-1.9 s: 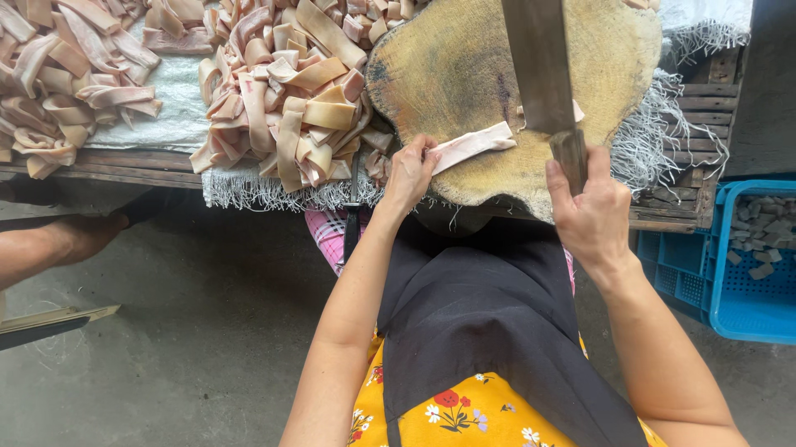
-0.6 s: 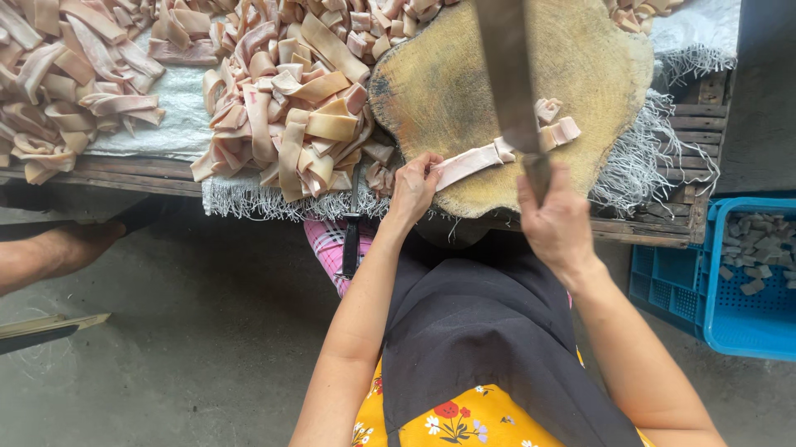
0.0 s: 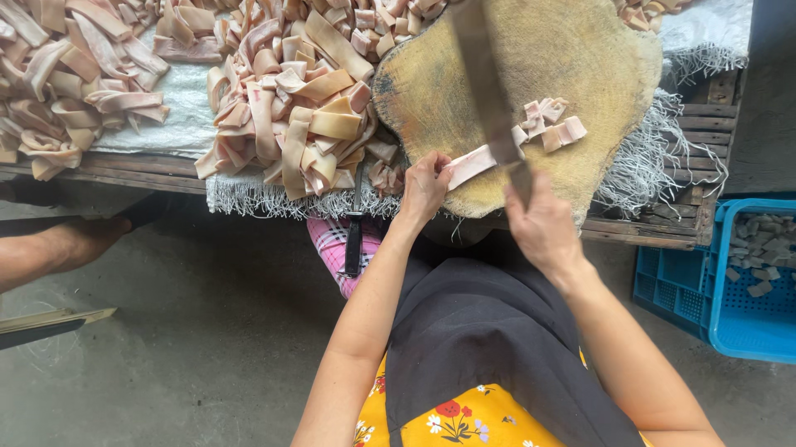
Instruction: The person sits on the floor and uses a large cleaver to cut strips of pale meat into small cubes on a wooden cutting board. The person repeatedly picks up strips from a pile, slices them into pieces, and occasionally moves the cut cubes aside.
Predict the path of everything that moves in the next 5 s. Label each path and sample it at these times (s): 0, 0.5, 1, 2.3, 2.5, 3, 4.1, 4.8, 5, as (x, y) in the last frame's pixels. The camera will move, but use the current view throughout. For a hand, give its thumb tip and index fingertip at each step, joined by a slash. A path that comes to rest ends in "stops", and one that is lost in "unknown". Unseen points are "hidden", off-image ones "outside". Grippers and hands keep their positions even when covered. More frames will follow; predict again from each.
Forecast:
large metal cleaver: (490, 93) (512, 93) (509, 104) (570, 132) (558, 132) (555, 130) (560, 129) (525, 110) (539, 96)
long pale meat strip: (295, 153) (295, 153) (295, 153) (285, 133) (323, 110) (489, 160) (489, 160) (464, 171) (463, 173)
left hand: (450, 168)/(445, 162) (451, 166)/(449, 158) (441, 164)/(439, 152) (265, 126)/(274, 119) (336, 100)/(330, 79) (411, 189)/(407, 175) (436, 155)/(428, 145) (422, 177)/(417, 169) (423, 184)/(418, 175)
right hand: (508, 189)/(527, 172) (520, 187)/(536, 174) (519, 198)/(538, 187) (573, 203)/(586, 206) (564, 200)/(580, 198) (559, 200)/(577, 205) (562, 200)/(579, 205) (544, 189)/(561, 175) (546, 186)/(563, 179)

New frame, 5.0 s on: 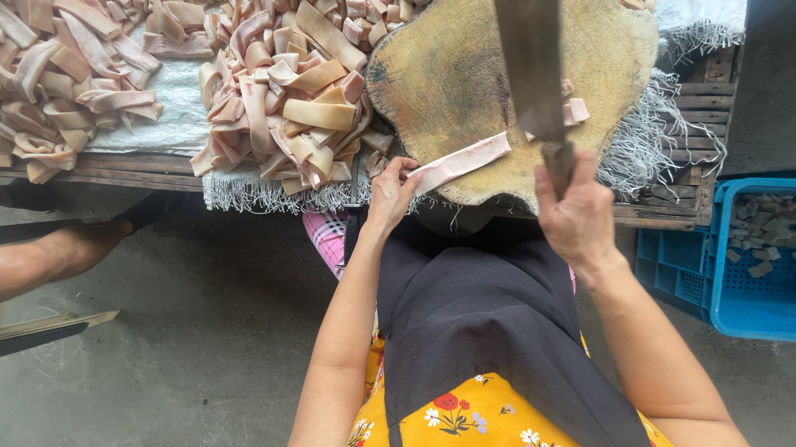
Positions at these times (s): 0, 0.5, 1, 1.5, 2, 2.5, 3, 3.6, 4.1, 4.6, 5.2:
large metal cleaver: (535, 81) (548, 76) (556, 77) (540, 80) (519, 81) (492, 85) (482, 100) (527, 133) (545, 120) (532, 82) (499, 81)
pale yellowish meat strip: (318, 114) (318, 114) (318, 114) (318, 114) (318, 114) (318, 114) (318, 114) (312, 103) (417, 124) (461, 158) (452, 161)
left hand: (419, 174)/(414, 166) (426, 166)/(422, 160) (436, 164)/(434, 157) (443, 160)/(440, 155) (452, 158)/(448, 153) (447, 151)/(449, 149) (443, 156)/(439, 146) (345, 125)/(336, 99) (402, 142)/(394, 114) (426, 167)/(421, 158) (430, 168)/(425, 162)
right hand: (543, 173)/(560, 165) (552, 165)/(573, 159) (556, 166)/(576, 159) (547, 170)/(567, 168) (536, 176)/(556, 160) (525, 185)/(543, 169) (512, 190)/(528, 178) (551, 204)/(570, 201) (557, 192)/(576, 188) (539, 174)/(560, 169) (517, 182)/(535, 172)

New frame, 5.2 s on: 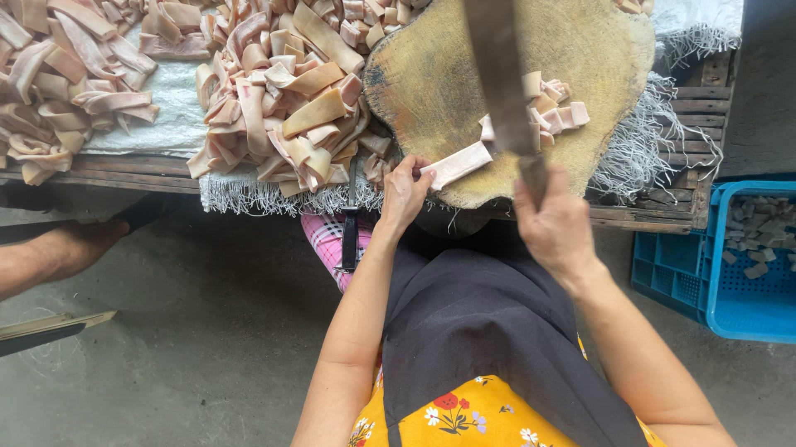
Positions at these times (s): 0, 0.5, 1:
left hand: (431, 170)/(426, 164) (440, 167)/(436, 164) (446, 164)/(444, 159)

